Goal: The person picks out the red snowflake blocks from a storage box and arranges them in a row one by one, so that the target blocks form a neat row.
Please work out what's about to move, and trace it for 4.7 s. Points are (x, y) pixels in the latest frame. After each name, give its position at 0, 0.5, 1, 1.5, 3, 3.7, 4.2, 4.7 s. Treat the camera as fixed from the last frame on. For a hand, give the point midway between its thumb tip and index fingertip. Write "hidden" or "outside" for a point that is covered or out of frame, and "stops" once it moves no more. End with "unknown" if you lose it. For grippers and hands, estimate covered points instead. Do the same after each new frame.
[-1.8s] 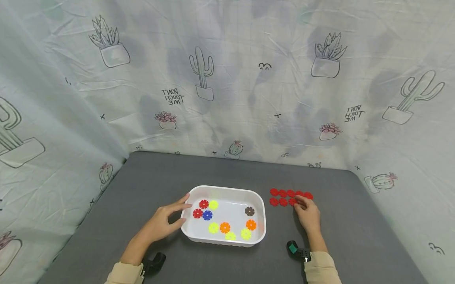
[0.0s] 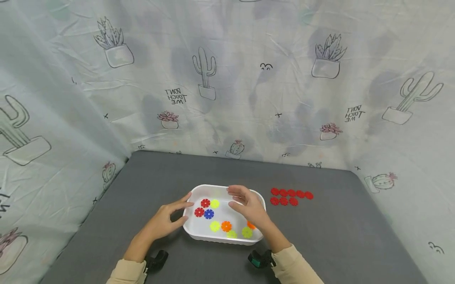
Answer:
red snowflake block: (199, 212) (199, 212) (199, 212) (199, 212) (199, 212) (206, 205) (228, 195) (258, 187)
right hand: (226, 197) (202, 203) (195, 210) (196, 212) (194, 215) (202, 207) (226, 196) (257, 189)

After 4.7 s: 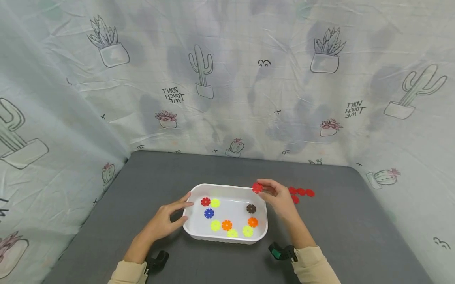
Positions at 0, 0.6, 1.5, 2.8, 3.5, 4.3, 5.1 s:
red snowflake block: (257, 188) (293, 192) (304, 201) stops
right hand: (256, 188) (293, 193) (306, 200) (306, 197) (260, 191) (210, 193) (202, 200)

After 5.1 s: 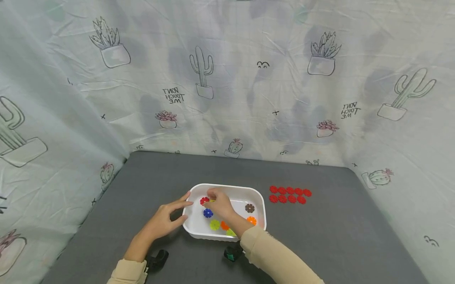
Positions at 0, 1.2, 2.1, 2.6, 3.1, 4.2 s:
red snowflake block: (205, 201) (204, 204) (201, 204) (203, 203) (205, 200) (283, 201)
right hand: (202, 200) (201, 205) (198, 206) (198, 204) (201, 201) (284, 201)

